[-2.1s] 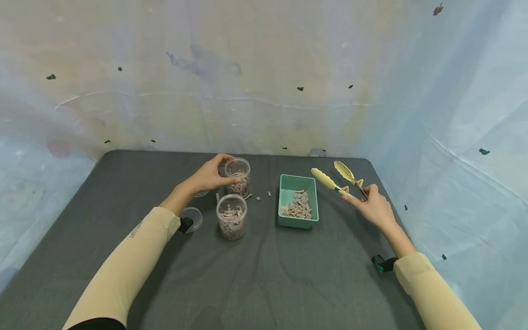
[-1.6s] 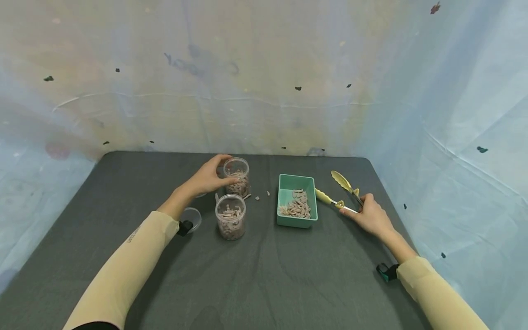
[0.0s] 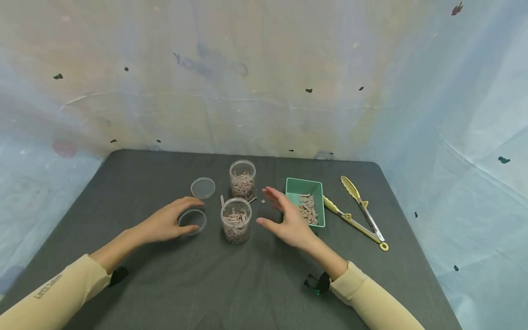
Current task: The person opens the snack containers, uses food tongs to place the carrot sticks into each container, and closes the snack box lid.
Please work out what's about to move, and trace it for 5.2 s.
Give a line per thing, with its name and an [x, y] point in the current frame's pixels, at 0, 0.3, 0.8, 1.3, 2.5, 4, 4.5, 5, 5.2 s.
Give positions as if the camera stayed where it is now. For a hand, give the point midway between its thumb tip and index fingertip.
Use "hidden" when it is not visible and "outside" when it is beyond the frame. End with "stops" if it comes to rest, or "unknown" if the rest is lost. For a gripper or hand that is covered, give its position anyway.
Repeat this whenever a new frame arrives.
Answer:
clear round plastic lid: [192, 222] [192, 222] [192, 222] [199, 209] [235, 211] stops
left hand: [197, 217] [196, 225] [195, 227] [201, 213] [239, 215] [235, 213] stops
right hand: [258, 204] [241, 214] [235, 219] stops

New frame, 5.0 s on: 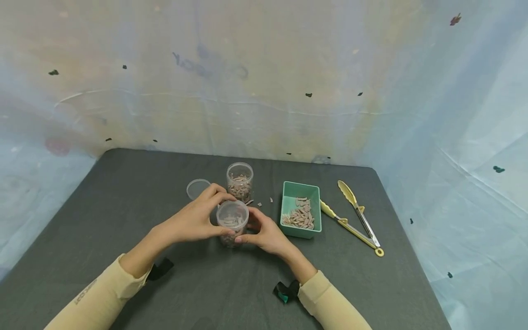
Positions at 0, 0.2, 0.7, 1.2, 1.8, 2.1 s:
left hand: [231, 218] [230, 217] [231, 218] [229, 218] [222, 208] [206, 188]
right hand: [233, 223] [234, 223] [233, 223] [233, 223] [240, 217] [254, 196]

